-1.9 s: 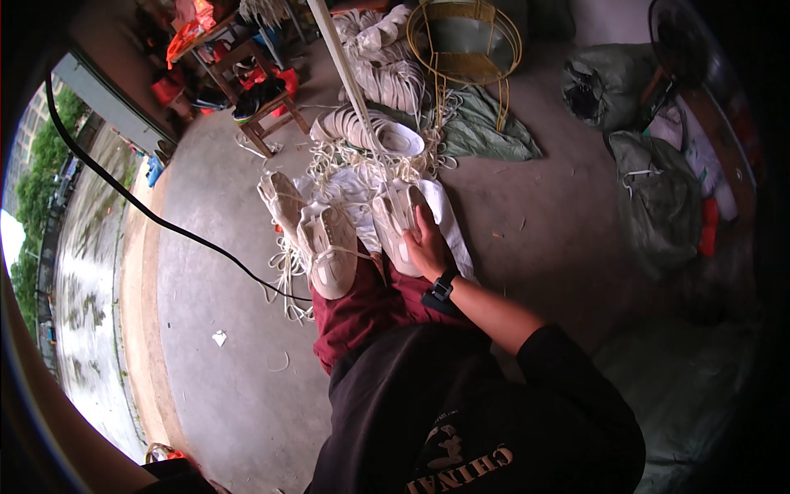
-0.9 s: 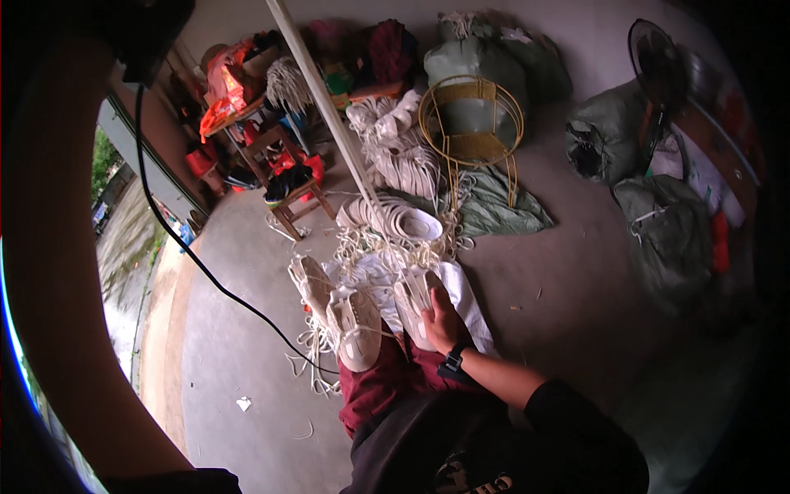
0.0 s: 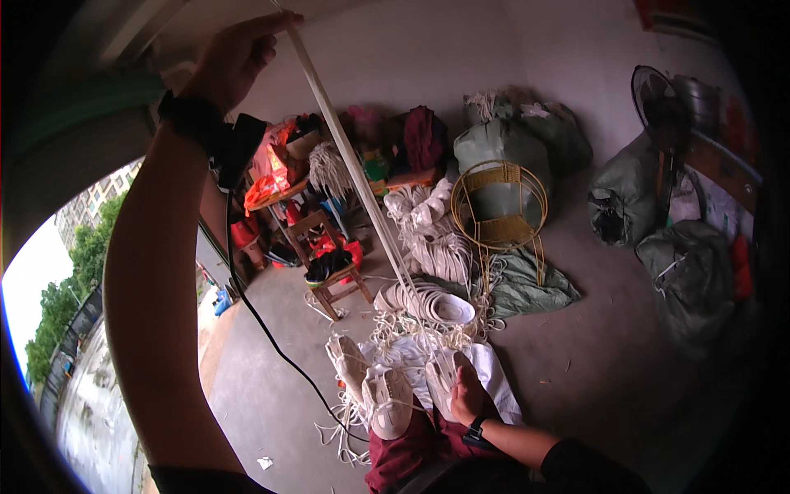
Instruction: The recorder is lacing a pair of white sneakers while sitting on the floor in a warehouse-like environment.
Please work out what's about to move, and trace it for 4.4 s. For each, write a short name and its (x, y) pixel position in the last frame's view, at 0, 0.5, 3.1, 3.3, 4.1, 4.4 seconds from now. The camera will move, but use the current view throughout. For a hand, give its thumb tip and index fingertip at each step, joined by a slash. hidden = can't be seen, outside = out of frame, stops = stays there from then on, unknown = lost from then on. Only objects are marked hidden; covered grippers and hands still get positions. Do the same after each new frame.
white shoelace: (355, 175) (357, 177) hidden (395, 298) (423, 351) (427, 356)

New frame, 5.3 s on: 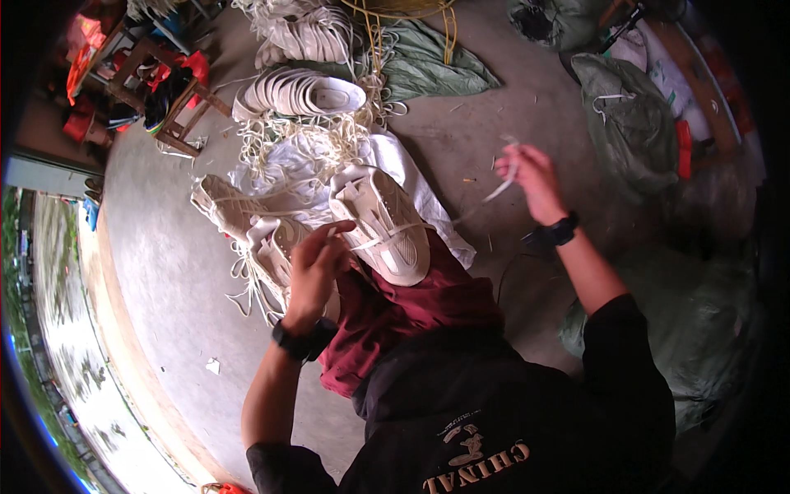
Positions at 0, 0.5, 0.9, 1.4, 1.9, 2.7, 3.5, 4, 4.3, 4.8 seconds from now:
white sneaker upper: (381, 226) (385, 222) (387, 228) (386, 228) (385, 227) (369, 228) (375, 247) stops
white shoelace: (401, 231) (403, 220) (399, 225) (396, 228) (397, 239) (372, 230) (367, 276) (365, 307) (366, 297) (359, 300)
left hand: (340, 239)/(353, 222) (390, 208)/(396, 211) (386, 221)/(386, 227) (382, 230)/(381, 229) (376, 233)/(373, 235) (356, 241)/(353, 241) (338, 279)/(341, 278) (338, 298)/(343, 291) stops
right hand: (518, 148)/(510, 150) (411, 189)/(408, 193) (422, 210)/(419, 214) (424, 226)/(424, 230) (428, 251)/(432, 257) (407, 213)/(411, 210) (390, 269)/(389, 271) (386, 306)/(387, 314) (385, 293)/(384, 297) (370, 304)/(369, 305)

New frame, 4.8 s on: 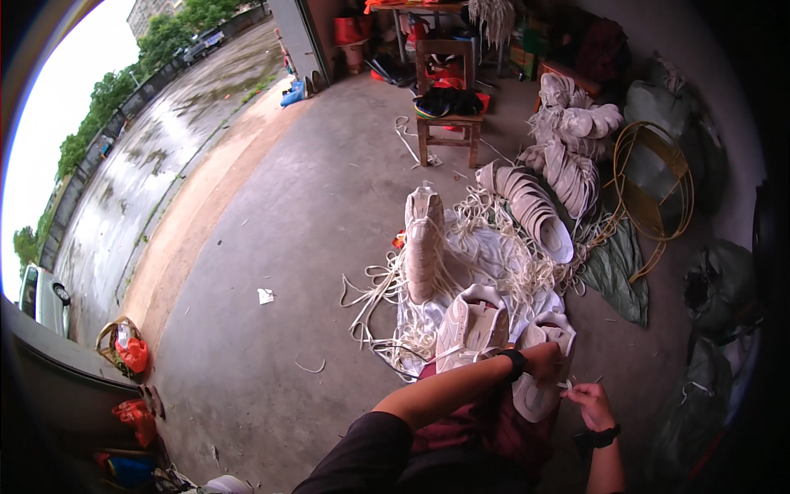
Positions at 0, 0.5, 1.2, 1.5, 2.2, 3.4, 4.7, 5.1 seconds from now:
white sneaker upper: (541, 367) (542, 366) (545, 371) (550, 371) (566, 380) (571, 355) (566, 346) (566, 346)
white shoelace: (564, 385) (564, 383) (566, 390) (570, 390) (589, 392) (585, 363) (578, 356) (574, 357)
left hand: (551, 379)/(552, 377) (553, 377)/(554, 377) (554, 383)/(558, 379) (556, 388)/(562, 380) (576, 386)/(575, 385) (577, 359)/(574, 359) (573, 352)/(567, 351) (568, 353)/(568, 351)
right hand: (575, 391)/(568, 392) (575, 385)/(569, 388) (573, 397)/(575, 396) (577, 395)/(581, 395) (599, 398)/(595, 401) (600, 369)/(595, 370) (587, 359)/(580, 358) (584, 359)/(583, 358)

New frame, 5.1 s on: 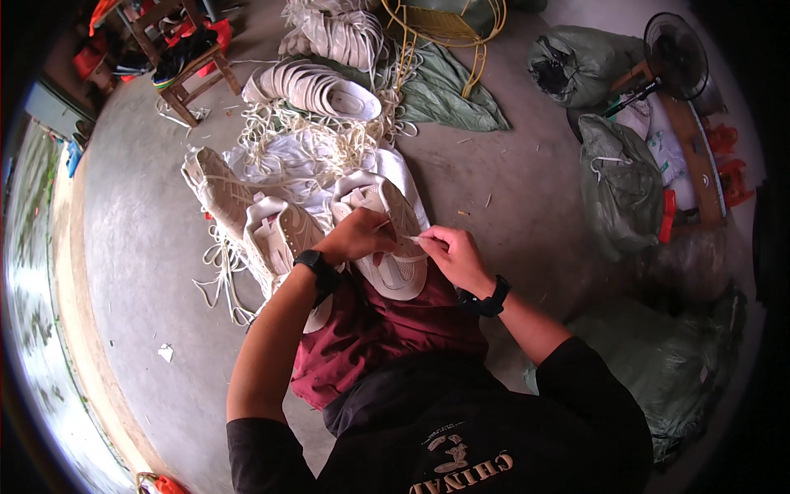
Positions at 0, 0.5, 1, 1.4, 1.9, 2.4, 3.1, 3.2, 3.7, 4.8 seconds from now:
white sneaker upper: (388, 237) (387, 236) (385, 238) (383, 237) (383, 234) (380, 233) (379, 232) (380, 230) (387, 224) (401, 222)
white shoelace: (410, 243) (407, 247) (402, 251) (399, 255) (394, 252) (394, 246) (388, 236) (389, 234) (378, 232) (391, 224)
left hand: (396, 246)/(397, 240) (396, 245)/(396, 240) (395, 246)/(394, 241) (393, 245)/(393, 243) (392, 240)/(395, 239) (396, 234)/(396, 242) (404, 233)/(397, 244) (404, 231)/(397, 244) (397, 232)/(390, 225) (408, 224)/(403, 225)
right hand: (427, 238)/(426, 236) (421, 242)/(425, 239) (412, 247)/(419, 245) (418, 235)/(420, 205) (400, 240)/(405, 189) (399, 226)/(394, 179) (403, 223)/(390, 169) (405, 225)/(394, 170) (415, 224)/(412, 181) (431, 238)/(440, 236)

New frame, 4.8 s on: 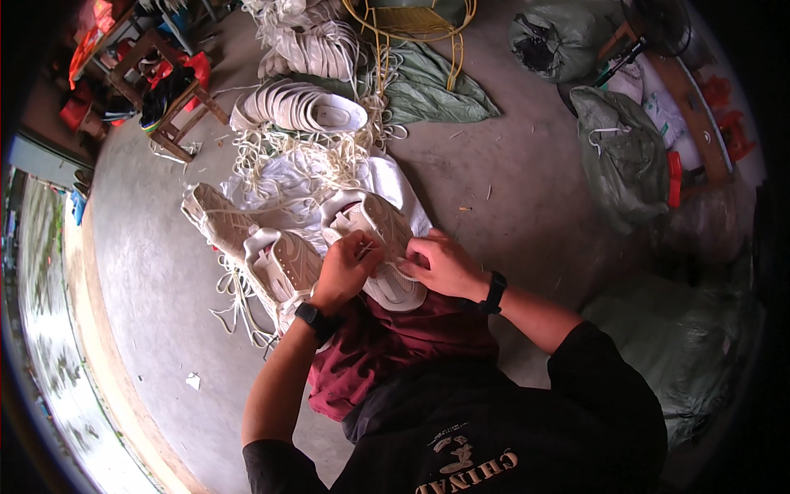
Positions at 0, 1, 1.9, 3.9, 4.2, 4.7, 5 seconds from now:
white shoelace: (369, 252) (339, 268) (325, 267) (382, 272) (381, 273) (362, 274) (348, 272)
left hand: (385, 250)/(381, 251) (290, 261)/(284, 248) (234, 258)/(228, 252) (379, 270)/(368, 262) (374, 269)/(364, 263) (375, 264)/(365, 264) (334, 267)/(326, 263)
right hand: (409, 261)/(419, 256) (415, 263)/(419, 262) (417, 268)/(420, 266) (408, 266)/(409, 278) (410, 271)/(407, 270) (378, 278)/(392, 215) (381, 276)/(394, 215)

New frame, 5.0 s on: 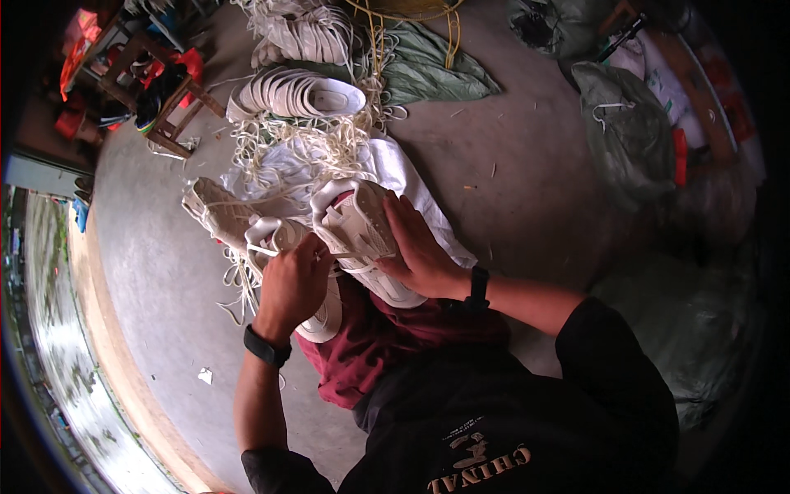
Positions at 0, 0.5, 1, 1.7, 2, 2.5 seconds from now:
white sneaker upper: (367, 240) (375, 238) (380, 237) (392, 232) (397, 239) (384, 241)
white shoelace: (349, 259) (373, 262) (385, 260) (394, 252) (395, 263) (334, 284)
left hand: (334, 254)/(326, 250) (380, 270)/(383, 246) (389, 267)/(391, 250) (392, 245)/(381, 247) (387, 258)/(379, 257) (428, 328)/(432, 318)
right hand: (384, 262)/(395, 197) (390, 260)/(402, 197) (398, 262)/(410, 198) (408, 258)/(420, 191) (422, 258)/(425, 195) (426, 266)/(408, 222)

